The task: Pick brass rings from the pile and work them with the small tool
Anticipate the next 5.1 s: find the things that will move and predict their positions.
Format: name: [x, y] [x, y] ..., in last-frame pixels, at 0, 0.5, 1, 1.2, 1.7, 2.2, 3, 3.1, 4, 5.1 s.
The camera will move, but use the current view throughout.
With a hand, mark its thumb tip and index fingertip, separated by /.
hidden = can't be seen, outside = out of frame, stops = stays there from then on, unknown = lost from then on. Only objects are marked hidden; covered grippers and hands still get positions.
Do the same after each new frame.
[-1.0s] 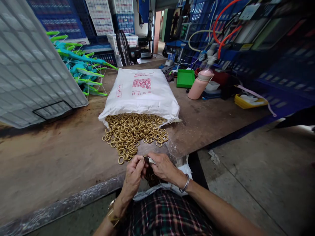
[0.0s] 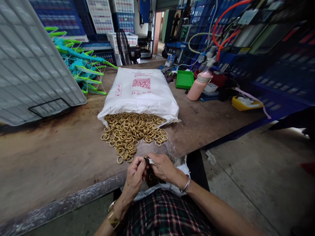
small knife with white handle: [150, 161] [151, 155] [160, 142] [160, 142] [158, 148] [156, 150] [151, 160] [150, 160] [165, 146] [152, 154]
brass ring: [146, 161] [149, 165] [144, 167] [141, 168] hidden hidden hidden hidden hidden hidden
brass ring: hidden hidden [157, 143] [157, 144] [151, 152] [148, 160] [146, 160] [146, 160] hidden hidden
brass ring: hidden hidden hidden hidden hidden [159, 145] [159, 145] [159, 145] [159, 145] [143, 157]
left hand: [146, 159]/[146, 166] [149, 167]/[149, 173] [145, 162]/[147, 159] [141, 160]/[145, 166] [144, 157]/[144, 158] [147, 161]/[149, 161] [145, 158]/[146, 163] [145, 157]/[146, 163] [147, 163]/[151, 171] [143, 158]/[142, 162]
right hand: [153, 164]/[149, 164] [155, 159]/[152, 157] [160, 144]/[160, 137] [160, 143]/[161, 139] [153, 151]/[151, 150] [147, 154]/[148, 156] [152, 162]/[150, 163] [153, 163]/[149, 163] [164, 146]/[165, 144] [147, 154]/[148, 158]

